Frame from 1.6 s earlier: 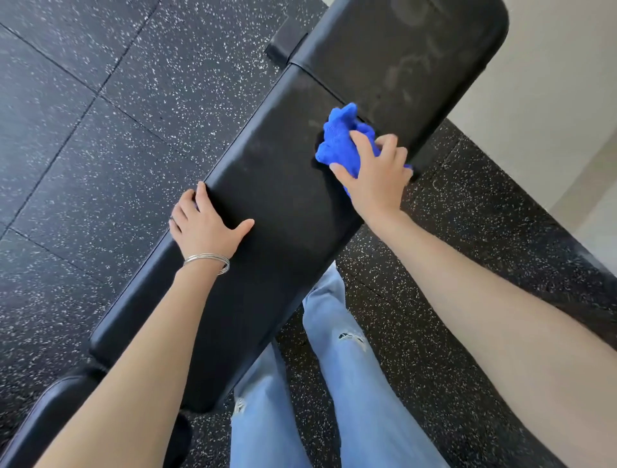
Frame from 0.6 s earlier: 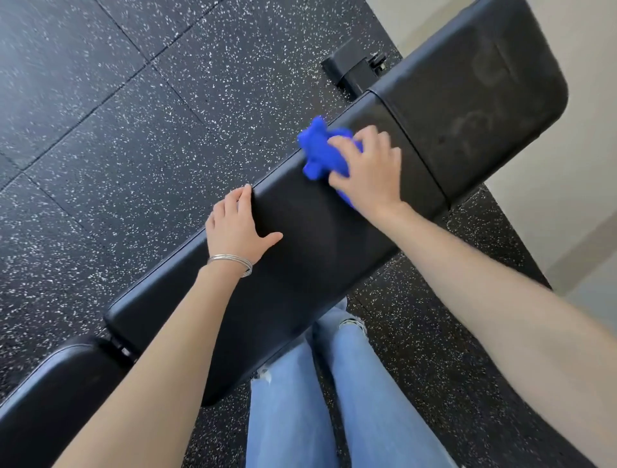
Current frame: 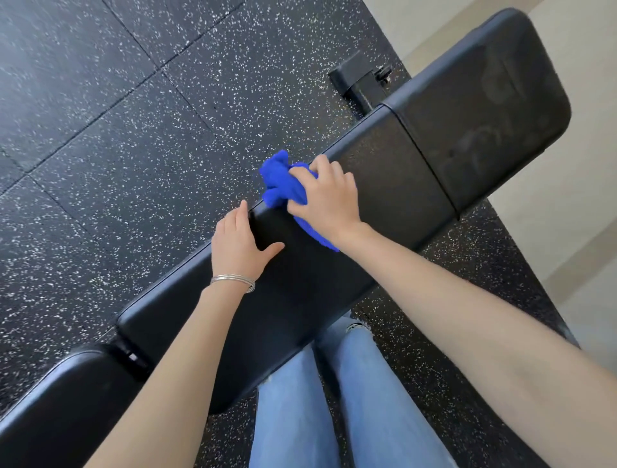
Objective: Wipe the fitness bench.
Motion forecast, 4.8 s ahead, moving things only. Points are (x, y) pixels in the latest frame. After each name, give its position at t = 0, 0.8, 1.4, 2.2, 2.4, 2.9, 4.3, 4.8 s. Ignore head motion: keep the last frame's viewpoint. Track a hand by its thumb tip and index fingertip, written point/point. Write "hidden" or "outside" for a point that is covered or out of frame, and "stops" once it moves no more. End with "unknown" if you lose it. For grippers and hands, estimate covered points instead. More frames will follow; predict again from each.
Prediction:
blue cleaning cloth: (292, 189) (309, 194) (422, 179) (452, 60) (499, 54) (497, 138) (501, 144) (534, 71)
left hand: (279, 241)/(238, 199) (273, 250)/(240, 206) (335, 195)/(304, 157) (391, 152)/(353, 118) (410, 136)/(372, 103) (418, 144)/(382, 97) (433, 134)/(405, 81) (442, 117)/(402, 77)
right hand: (293, 198)/(295, 172) (324, 216)/(321, 190) (436, 198)/(432, 171) (454, 59)/(455, 33) (500, 54)/(511, 35) (515, 149)/(507, 129) (526, 155)/(507, 141) (561, 72)/(530, 57)

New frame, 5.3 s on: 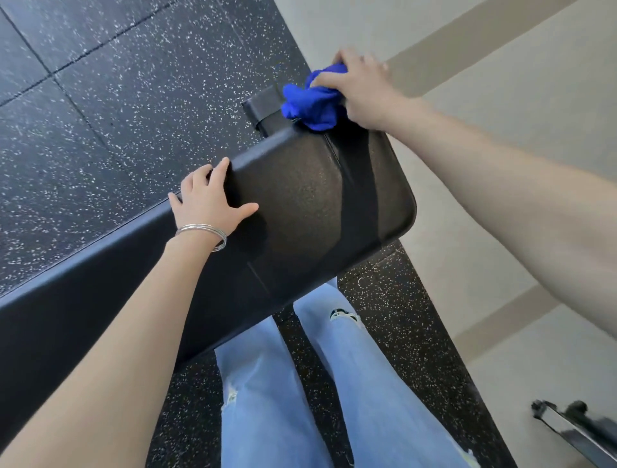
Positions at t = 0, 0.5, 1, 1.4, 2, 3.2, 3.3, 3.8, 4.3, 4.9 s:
blue cleaning cloth: (316, 100) (364, 199) (321, 144) (340, 209) (258, 273) (29, 316) (13, 347) (57, 301) (62, 372) outside
left hand: (253, 202)/(221, 155) (263, 205)/(220, 156) (256, 240)/(237, 196) (229, 310)/(213, 270) (171, 369)/(133, 344) (89, 422)/(30, 418) (84, 426)/(26, 422) (78, 423)/(18, 426) (40, 454)/outside outside
right hand: (355, 95)/(317, 86) (387, 208)/(366, 191) (340, 161)/(321, 137) (346, 216)/(348, 190) (267, 283)/(260, 257) (37, 326)/(18, 299) (42, 355)/(14, 336) (52, 307)/(42, 278) (76, 377)/(52, 357) outside

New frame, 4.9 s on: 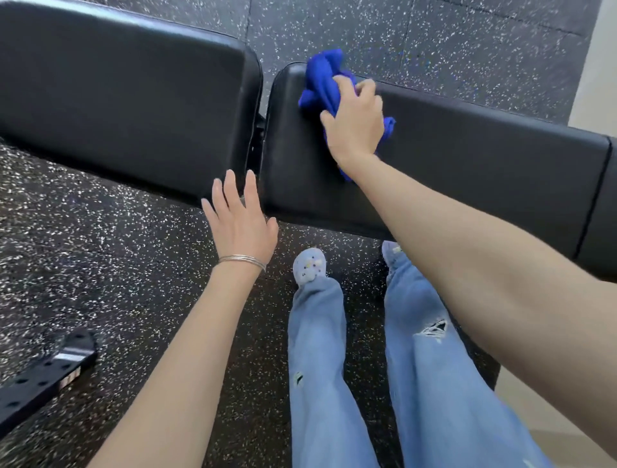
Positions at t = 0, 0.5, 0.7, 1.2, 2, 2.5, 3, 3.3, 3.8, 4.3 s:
blue cleaning cloth: (328, 95) (311, 132) (301, 108) (146, 84) (387, 226) outside hidden hidden hidden hidden
left hand: (270, 217)/(246, 171) (240, 230)/(214, 183) (221, 233)/(191, 190) (189, 240)/(153, 200) (204, 222)/(200, 166) (489, 137)/outside unknown
right hand: (327, 111)/(337, 81) (319, 144)/(311, 115) (294, 113)/(302, 86) (160, 96)/(145, 60) (407, 246)/(386, 214) outside unknown

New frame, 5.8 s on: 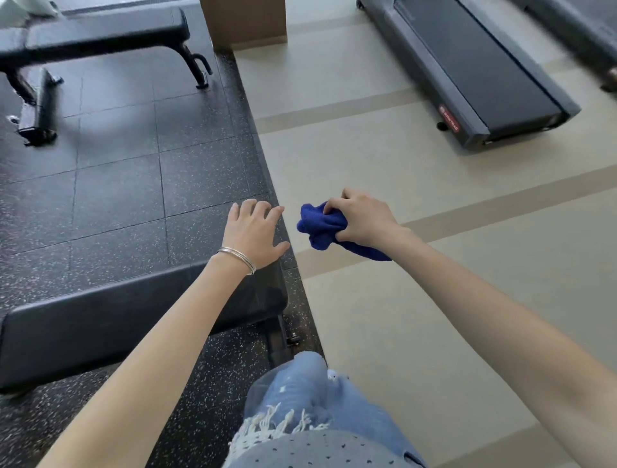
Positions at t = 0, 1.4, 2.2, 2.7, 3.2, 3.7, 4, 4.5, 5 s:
blue cleaning cloth: (327, 228) (353, 118) (327, 69) (287, 29) (269, 0) outside outside outside outside
left hand: (289, 239)/(281, 200) (318, 125)/(302, 106) (300, 77)/(283, 62) (260, 32)/(245, 21) (244, 8)/outside outside outside outside outside
right hand: (337, 232)/(326, 214) (349, 105)/(338, 102) (322, 58)/(311, 56) (283, 19)/(273, 17) outside outside outside outside outside

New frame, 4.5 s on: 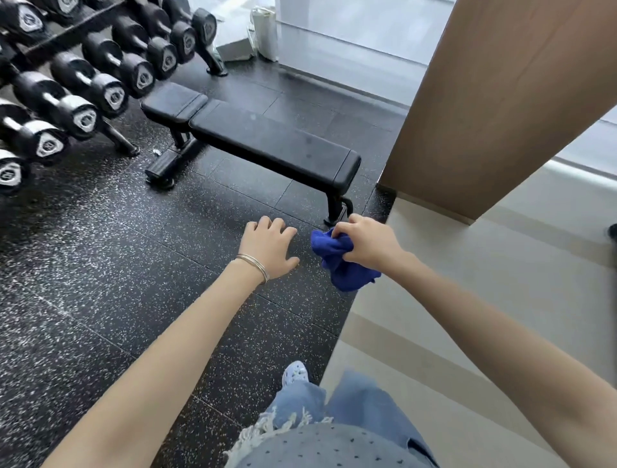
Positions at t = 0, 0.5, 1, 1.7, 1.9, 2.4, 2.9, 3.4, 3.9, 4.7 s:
blue cleaning cloth: (343, 260) (343, 190) (348, 140) (321, 115) (317, 119) (319, 149) (327, 146) (331, 159) (342, 158) (337, 151)
left hand: (300, 254)/(294, 223) (295, 191)/(289, 168) (315, 140)/(308, 125) (300, 109)/(301, 100) (298, 113)/(300, 106) (304, 146)/(303, 141) (307, 146)/(311, 138) (310, 160)/(313, 147) (311, 166)/(315, 152) (313, 159)/(320, 143)
right hand: (343, 251)/(335, 235) (342, 179)/(334, 170) (349, 132)/(341, 124) (325, 111)/(324, 106) (322, 116)/(320, 111) (324, 146)/(321, 142) (334, 143)/(334, 138) (323, 157)/(325, 155) (338, 142)/(343, 146) (343, 151)/(340, 140)

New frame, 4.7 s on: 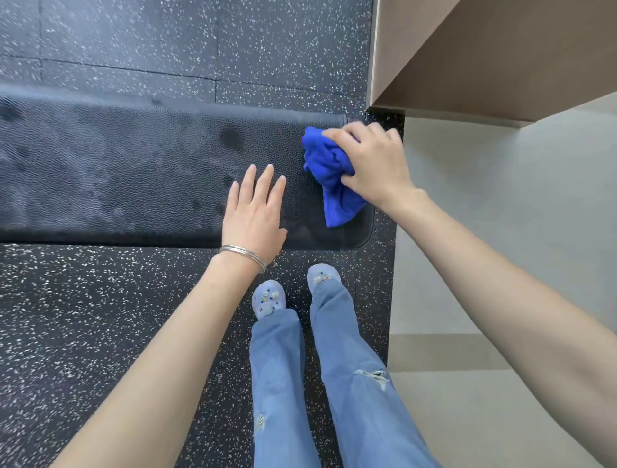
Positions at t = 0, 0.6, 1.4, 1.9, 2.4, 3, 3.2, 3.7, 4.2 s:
blue cleaning cloth: (334, 172) (336, 192) (327, 193) (299, 137) (332, 122) (334, 191) (291, 182) (286, 207) (210, 198)
left hand: (282, 225)/(278, 169) (284, 227)/(278, 175) (268, 227)/(262, 177) (266, 226)/(252, 177) (269, 235)/(254, 188) (247, 246)/(238, 198) (213, 253)/(204, 202) (164, 251)/(152, 199) (151, 260)/(139, 206)
right hand: (350, 170)/(331, 131) (307, 222)/(313, 180) (321, 214)/(316, 186) (284, 165)/(285, 136) (323, 121)/(329, 103) (327, 202)/(333, 180) (278, 190)/(287, 171) (280, 232)/(279, 206) (206, 235)/(205, 202)

